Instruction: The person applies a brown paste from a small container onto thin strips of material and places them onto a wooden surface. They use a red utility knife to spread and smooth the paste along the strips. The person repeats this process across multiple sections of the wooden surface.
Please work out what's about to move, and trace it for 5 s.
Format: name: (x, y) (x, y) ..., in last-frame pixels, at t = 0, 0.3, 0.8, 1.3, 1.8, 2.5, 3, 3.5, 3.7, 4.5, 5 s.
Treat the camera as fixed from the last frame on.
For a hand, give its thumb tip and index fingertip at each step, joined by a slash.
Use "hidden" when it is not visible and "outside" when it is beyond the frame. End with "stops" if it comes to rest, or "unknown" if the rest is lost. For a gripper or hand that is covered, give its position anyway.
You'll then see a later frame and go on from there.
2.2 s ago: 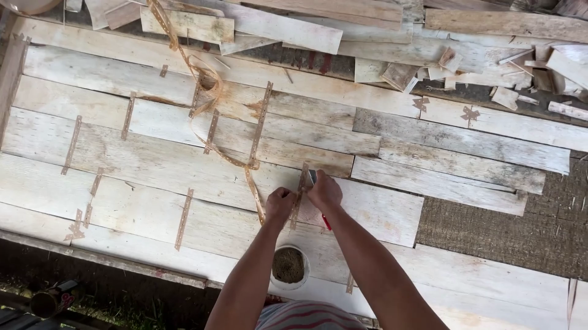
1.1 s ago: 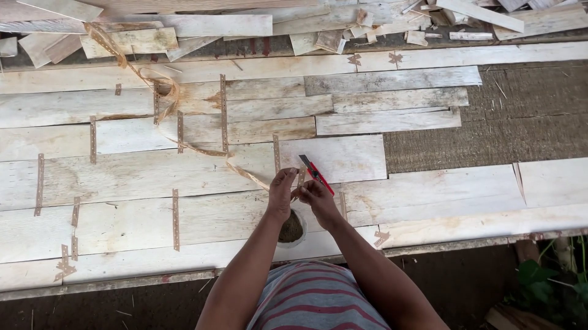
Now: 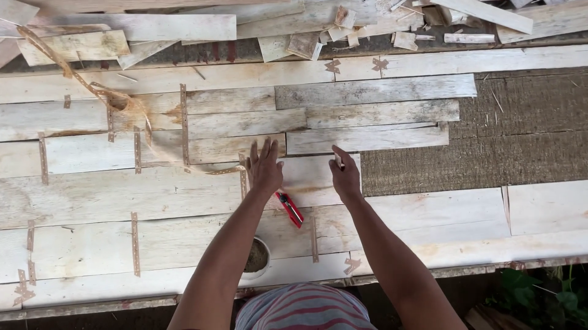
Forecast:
long perforated brown paper tape: (179, 162) (186, 155) (193, 154) (196, 153) (197, 153) (195, 153) (196, 154) (234, 141) (244, 146) (238, 136) (234, 129)
left hand: (280, 164)/(276, 142) (284, 146)/(283, 128) (290, 150)/(287, 133) (288, 154)/(284, 133) (294, 157)/(285, 133) (292, 156)/(290, 136) (293, 155)/(289, 135) (339, 157)/(341, 131) (371, 160)/(377, 134) (368, 152)/(370, 131) (328, 164)/(326, 153)
right hand: (332, 159)/(334, 146) (327, 139)/(327, 125) (325, 141)/(325, 128) (323, 142)/(325, 129) (316, 142)/(319, 130) (315, 152)/(319, 128) (309, 150)/(314, 130) (388, 149)/(398, 138) (425, 147)/(440, 139) (438, 149)/(451, 140) (384, 141)/(391, 130)

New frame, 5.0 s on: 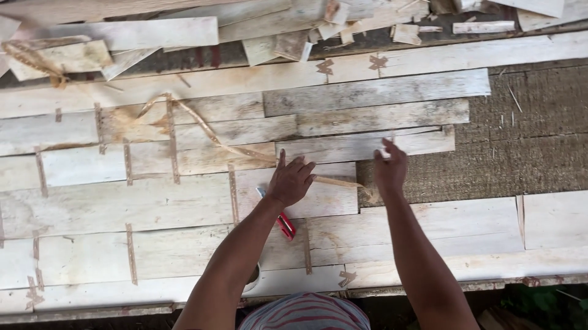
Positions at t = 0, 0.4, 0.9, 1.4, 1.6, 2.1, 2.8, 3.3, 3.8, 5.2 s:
long perforated brown paper tape: (216, 142) (209, 158) (207, 148) (208, 148) (209, 145) (212, 146) (211, 146) (210, 144) stops
mottled beige veneer strip: (383, 117) (383, 117) (383, 117) (383, 117) (381, 118) (381, 119) (379, 119) (378, 117) (378, 116) (368, 113)
left hand: (315, 176)/(315, 164) (266, 189)/(264, 182) (271, 172)/(276, 151) (272, 171)/(276, 151) (277, 165)/(277, 149) (277, 166)/(280, 150) (277, 167)/(280, 151) (277, 168)/(279, 152) (275, 167)/(278, 151) (274, 163)/(276, 152)
right hand: (376, 151)/(384, 139) (302, 167)/(304, 153) (283, 163)/(285, 150) (282, 162)/(284, 148) (295, 143)/(303, 130) (297, 144)/(298, 130) (298, 144)/(301, 132) (300, 138)/(306, 130) (302, 138)/(304, 126) (277, 105)/(278, 93)

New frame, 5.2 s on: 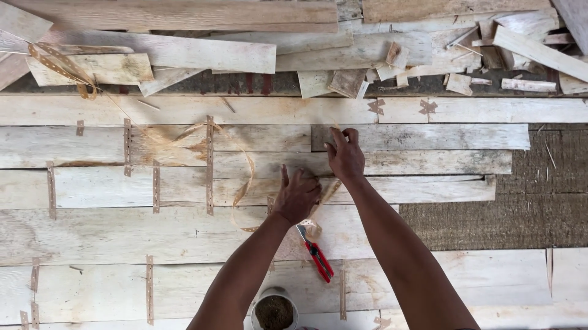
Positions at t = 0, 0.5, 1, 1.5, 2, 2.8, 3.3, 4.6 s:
right hand: (329, 142)/(332, 130) (317, 141)/(326, 129) (318, 142)/(327, 130) (350, 175)/(349, 161) (330, 148)/(334, 135) (328, 144)/(328, 135) (328, 141)/(328, 132) (346, 173)/(339, 168)

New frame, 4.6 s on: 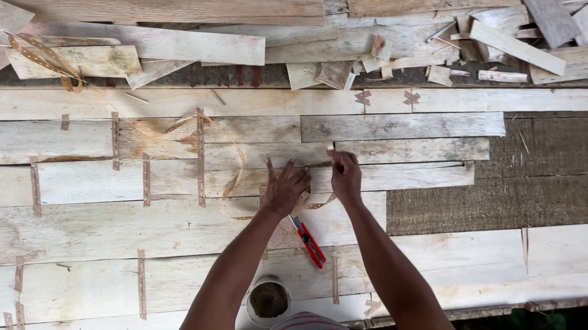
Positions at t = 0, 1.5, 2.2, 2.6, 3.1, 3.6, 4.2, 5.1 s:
long perforated brown paper tape: (242, 165) (228, 199) (227, 197) (226, 203) (228, 203) (235, 211) (247, 218) (240, 184)
left hand: (306, 189)/(309, 177) (240, 270)/(244, 270) (236, 290)/(236, 280) (278, 329)/(272, 295) (279, 327)/(270, 291) (287, 329)/(273, 292) (303, 279)/(315, 278) (288, 212)/(285, 203)
right hand: (335, 161)/(329, 156) (291, 293)/(289, 289) (285, 295)/(285, 290) (283, 299)/(286, 296) (283, 295)/(288, 293) (314, 290)/(319, 288) (342, 291)/(340, 286) (283, 280)/(282, 281)

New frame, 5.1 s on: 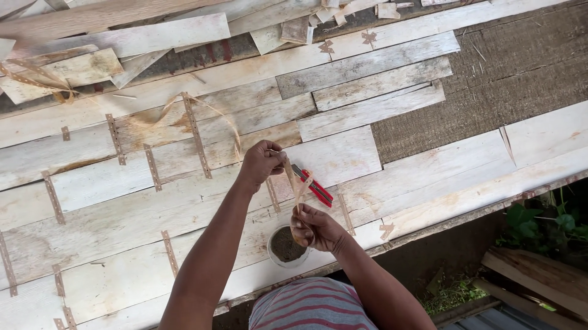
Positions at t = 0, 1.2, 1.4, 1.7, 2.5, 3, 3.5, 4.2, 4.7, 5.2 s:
left hand: (285, 154)/(281, 149) (292, 115)/(288, 115) (292, 115)/(288, 115) (292, 115)/(288, 116) (286, 108)/(286, 109) (309, 140)/(307, 120) (314, 157)/(314, 126) (307, 164)/(304, 138) (310, 147)/(301, 126) (305, 147)/(299, 125)
right hand: (297, 211)/(296, 212) (306, 159)/(305, 162) (306, 158)/(306, 162) (306, 158)/(305, 162) (306, 158)/(305, 162) (306, 156)/(305, 159) (303, 156)/(302, 160) (302, 161)/(304, 163) (305, 166)/(305, 165) (306, 168)/(305, 166)

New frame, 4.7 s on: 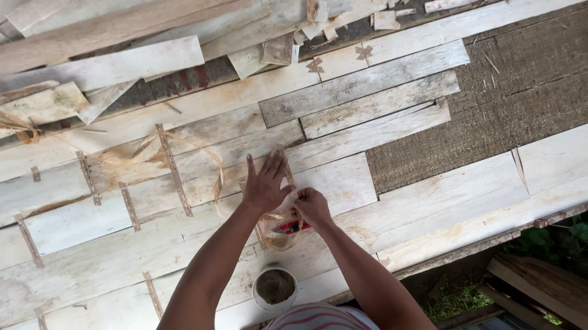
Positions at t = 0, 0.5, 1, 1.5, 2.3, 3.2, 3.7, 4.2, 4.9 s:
red utility knife: (292, 227) (292, 227) (292, 227) (292, 227) (300, 229) (312, 183) (305, 187) (323, 187) (314, 207)
long perforated brown paper tape: (221, 174) (221, 178) (220, 182) (221, 181) (221, 184) stops
left hand: (297, 185)/(288, 159) (293, 182)/(286, 156) (290, 206)/(292, 182) (294, 211)/(293, 184) (291, 197)/(286, 191) (293, 190)/(292, 189) (294, 187)/(293, 188) (295, 189)/(295, 189) (281, 194)/(281, 194)
right hand: (292, 204)/(293, 200) (293, 207)/(293, 202) (291, 207)/(293, 202) (300, 201)/(297, 196) (307, 234)/(300, 223) (319, 193)/(323, 182) (315, 191)/(309, 185) (336, 193)/(328, 185) (318, 198)/(317, 187)

